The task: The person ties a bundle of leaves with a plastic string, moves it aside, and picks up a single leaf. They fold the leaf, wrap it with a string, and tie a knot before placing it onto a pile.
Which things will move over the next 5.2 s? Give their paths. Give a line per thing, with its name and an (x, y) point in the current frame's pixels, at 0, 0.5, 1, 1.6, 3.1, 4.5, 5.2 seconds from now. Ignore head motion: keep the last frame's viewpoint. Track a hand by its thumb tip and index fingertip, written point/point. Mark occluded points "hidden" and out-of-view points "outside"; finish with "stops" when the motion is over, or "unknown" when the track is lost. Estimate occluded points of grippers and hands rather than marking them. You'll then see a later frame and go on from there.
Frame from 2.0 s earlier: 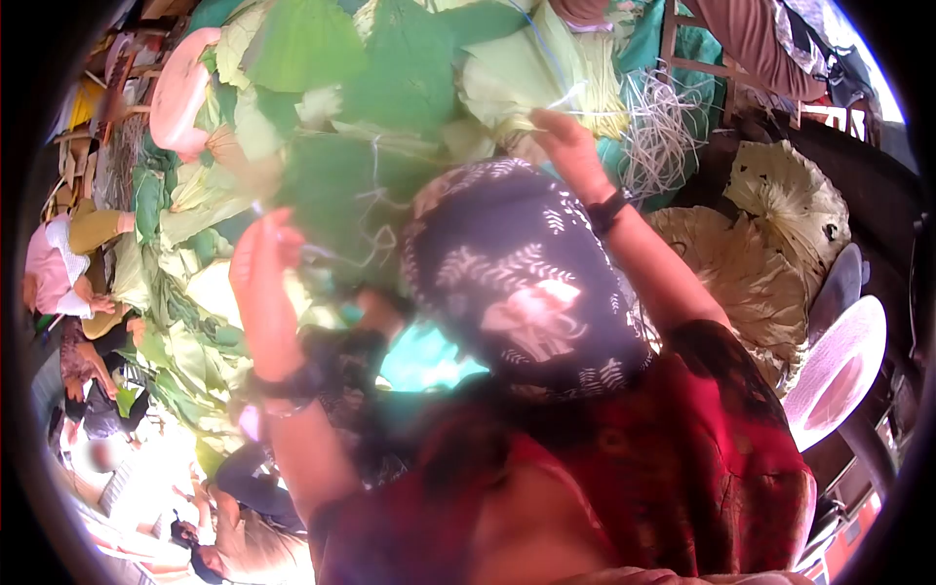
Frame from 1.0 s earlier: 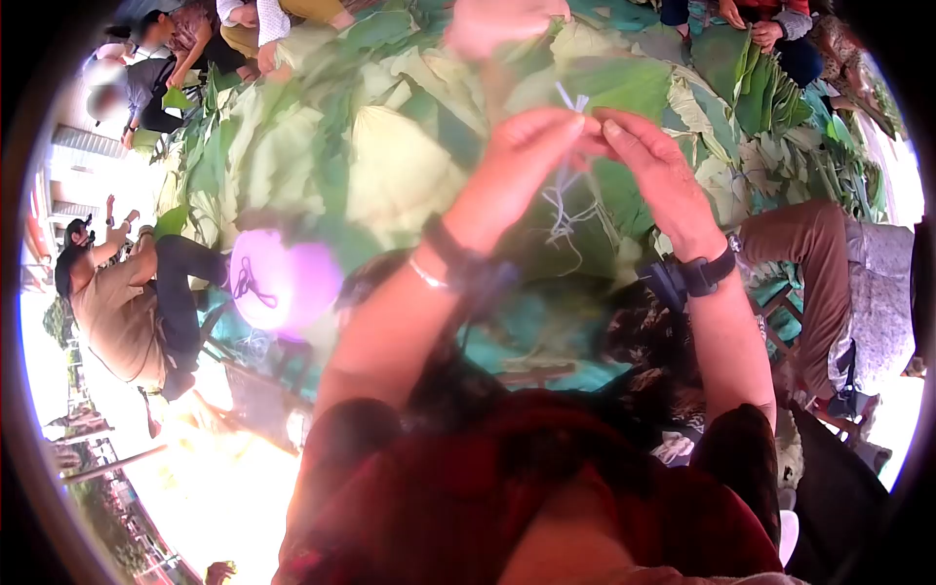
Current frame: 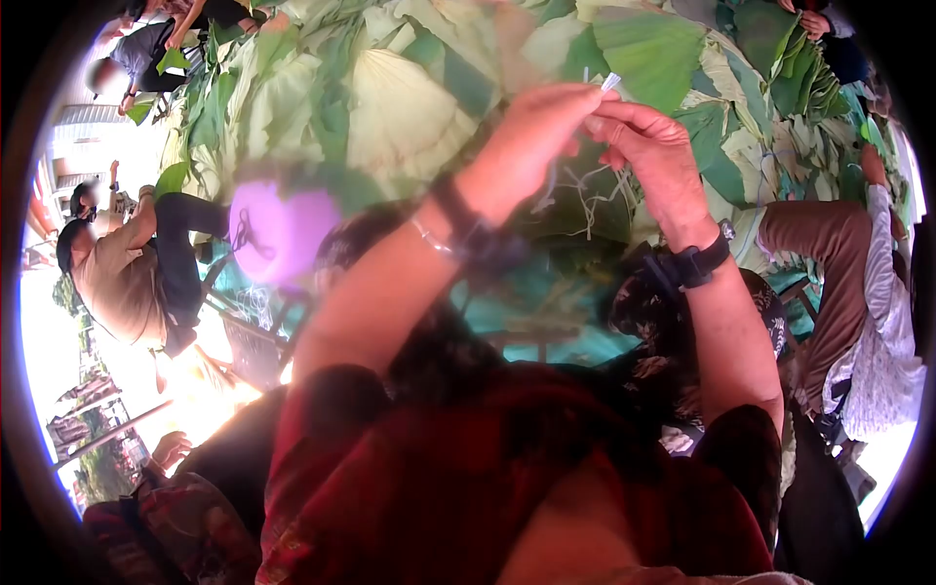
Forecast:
white plastic string: (597, 124) (623, 112) (674, 182) (675, 190) (653, 115) (627, 155) (645, 161)
left hand: (598, 98)/(613, 99) (623, 101)/(607, 66) (705, 175)/(691, 190) (683, 172)/(671, 168) (644, 114)/(649, 117) (635, 155)/(627, 157) (639, 157)/(640, 152)
right hand: (599, 123)/(591, 111) (640, 102)/(632, 103) (720, 188)/(714, 187) (704, 200)/(703, 196) (670, 122)/(652, 116) (650, 158)/(638, 135) (661, 154)/(650, 141)

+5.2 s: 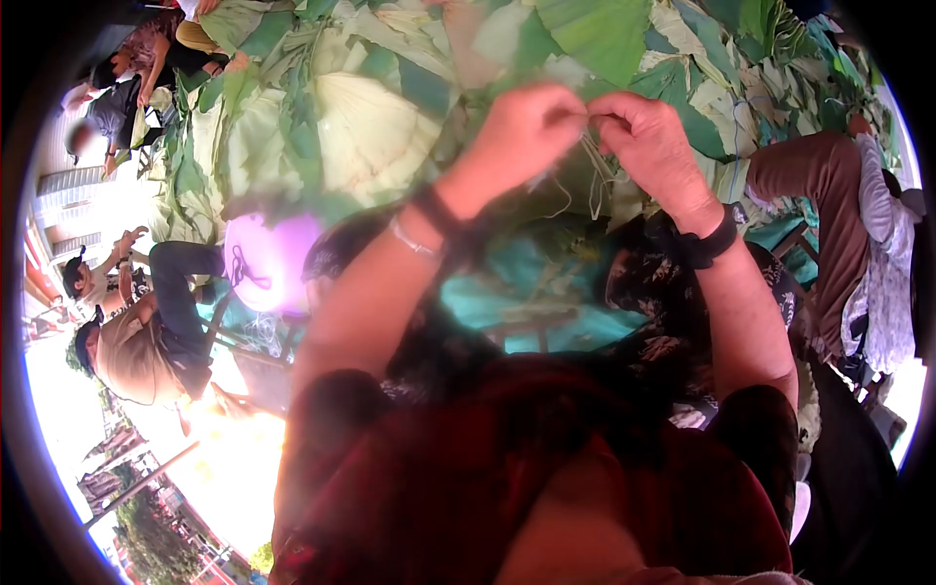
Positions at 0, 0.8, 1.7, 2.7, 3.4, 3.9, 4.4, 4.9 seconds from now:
white plastic string: (588, 129) (578, 125) (571, 115) (587, 125) (596, 113) (613, 134) (636, 137) (610, 115)
left hand: (579, 126)/(580, 121) (578, 123)/(589, 116) (558, 117)/(562, 116) (588, 136)/(582, 139) (584, 122)/(588, 142) (598, 129)/(600, 159) (621, 160)/(618, 179) (569, 140)/(581, 126)
right hand: (604, 117)/(591, 107) (608, 110)/(604, 101) (614, 110)/(613, 106) (606, 121)/(604, 121) (631, 92)/(635, 89) (627, 81)/(638, 74) (647, 70)/(658, 63) (637, 85)/(637, 88)

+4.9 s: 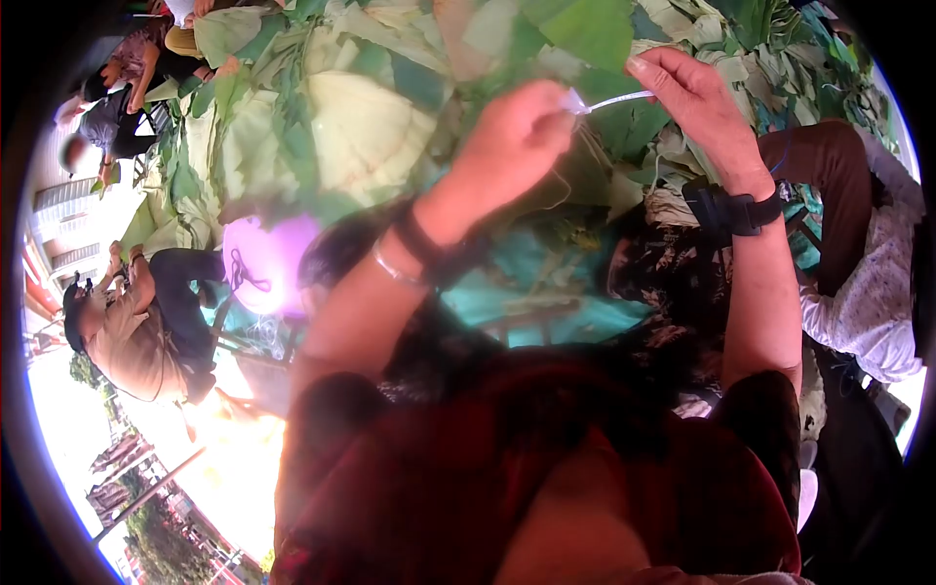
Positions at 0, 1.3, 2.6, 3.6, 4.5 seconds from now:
white plastic string: (607, 102) (573, 125) (580, 42) (588, 43) (508, 38)
left hand: (566, 129)/(578, 114) (543, 119)/(563, 100) (489, 58)/(465, 23) (549, 86)/(557, 74) (450, 30)/(467, 51)
right hand: (633, 71)/(634, 75) (592, 134)/(586, 142) (607, 49)/(598, 64) (628, 2)/(620, 27) (570, 46)/(574, 66)

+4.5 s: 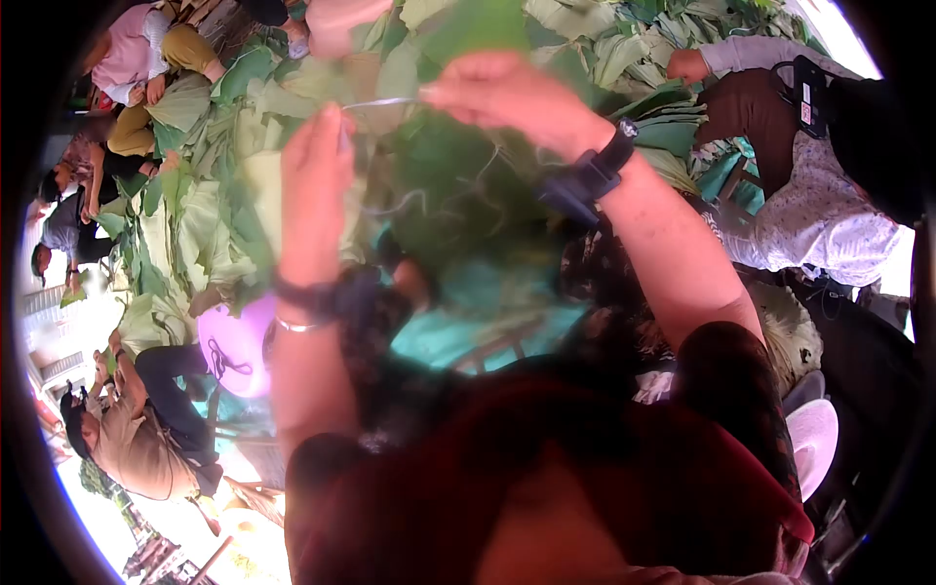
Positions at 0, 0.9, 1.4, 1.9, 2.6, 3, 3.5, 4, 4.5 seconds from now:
white plastic string: (377, 102) (415, 129) (477, 137) (477, 119) (461, 136) (459, 148) (463, 157) (480, 154) (475, 153)
left hand: (330, 109)/(350, 123) (345, 103)/(358, 101) (432, 120)/(439, 122) (455, 135)/(465, 139) (448, 133)/(456, 144) (444, 144)/(455, 148) (448, 152)/(459, 159) (466, 150)/(473, 155) (464, 151)/(471, 156)
right hand: (426, 93)/(439, 108) (617, 201)/(615, 195) (544, 294)/(545, 291) (548, 289)/(548, 287) outside outside outside outside outside

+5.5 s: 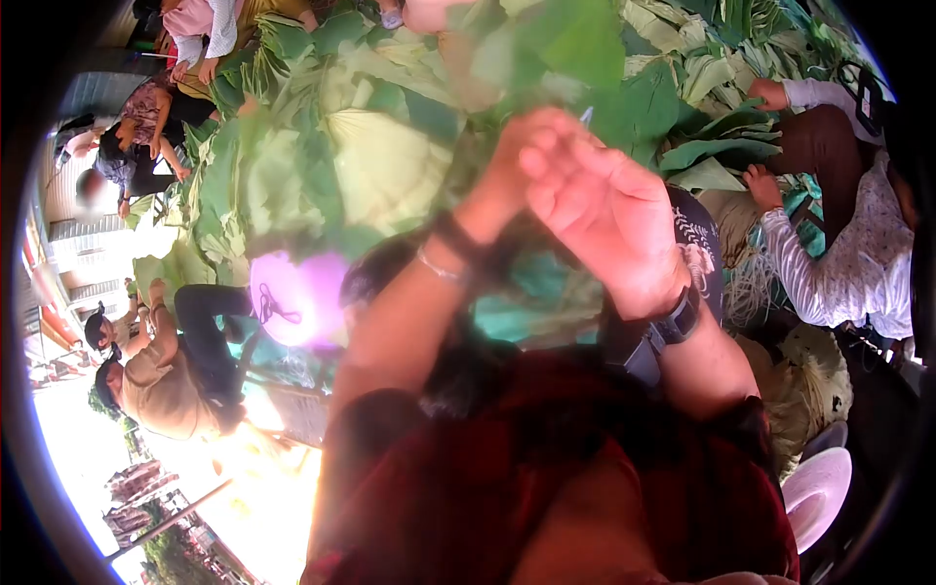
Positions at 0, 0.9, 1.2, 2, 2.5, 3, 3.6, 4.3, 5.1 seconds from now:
white plastic string: (585, 117) (578, 116) (570, 130) (577, 130) (581, 131) (586, 126) (588, 131) (584, 129) hidden
bundle of folded green leaves: (709, 143) (709, 143) (709, 143) (709, 143) (709, 143) (709, 143) (702, 177) (691, 167) (633, 98)
left hand: (575, 148)/(584, 142) (569, 128)/(571, 128) (561, 133)/(559, 140) (572, 152)/(570, 149) (567, 137)/(569, 144) (573, 140)/(576, 146) (577, 147)/(576, 153) (575, 146)/(574, 152) (691, 154)/(639, 95)
right hand: (596, 145)/(563, 122) (702, 157)/(626, 186) (689, 227)/(626, 285) (650, 220)/(616, 210) (770, 170)/(774, 141) (760, 127)/(755, 113) (736, 141)/(728, 131) (713, 121)/(698, 103) (682, 75)/(668, 55)

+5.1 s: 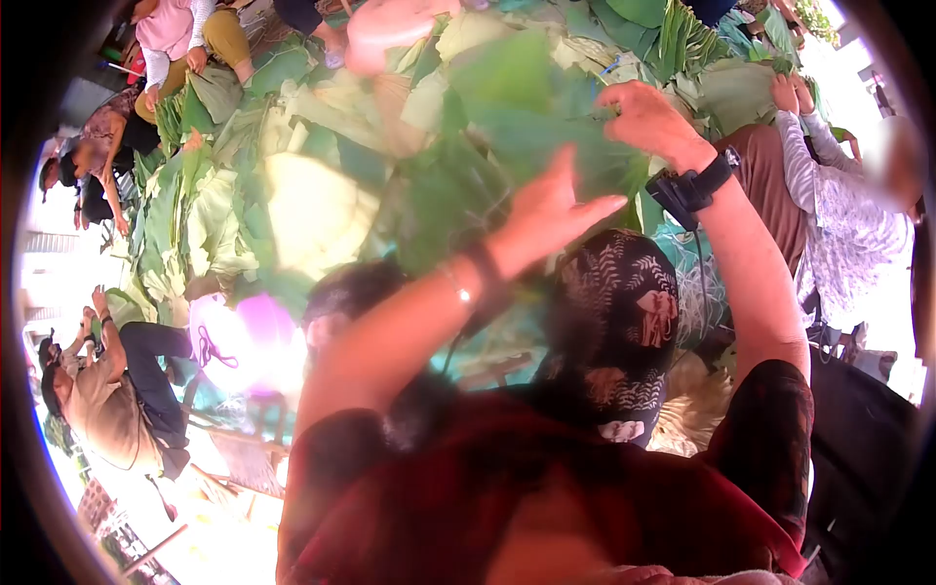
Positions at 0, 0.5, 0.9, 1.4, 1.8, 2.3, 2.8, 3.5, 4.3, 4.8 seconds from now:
bundle of folded green leaves: (563, 146) (453, 125) (456, 177) (455, 192) (444, 200) (455, 204) (425, 192) (450, 180) (448, 217) (449, 205)
blue plastic string: hidden (543, 48) (522, 77) (505, 96) (499, 110) (539, 104) (586, 85) (654, 133) hidden hidden
left hand: (616, 205)/(568, 147) (492, 145)/(462, 113) (451, 167)/(444, 144) (460, 175)/(454, 150) (439, 165)/(431, 149) (436, 168)/(428, 150) (392, 152)/(385, 135) (425, 151)/(419, 130) (455, 196)/(453, 165) (433, 175)/(448, 165)
right hand: (612, 123)/(600, 104) (449, 120)/(468, 99) (490, 119)/(532, 91) (478, 189)/(476, 168) (456, 180)/(463, 172) (520, 99)/(499, 104) (571, 89)/(562, 101) (506, 98)/(509, 88) (463, 169)/(450, 138) (468, 173)/(456, 141)

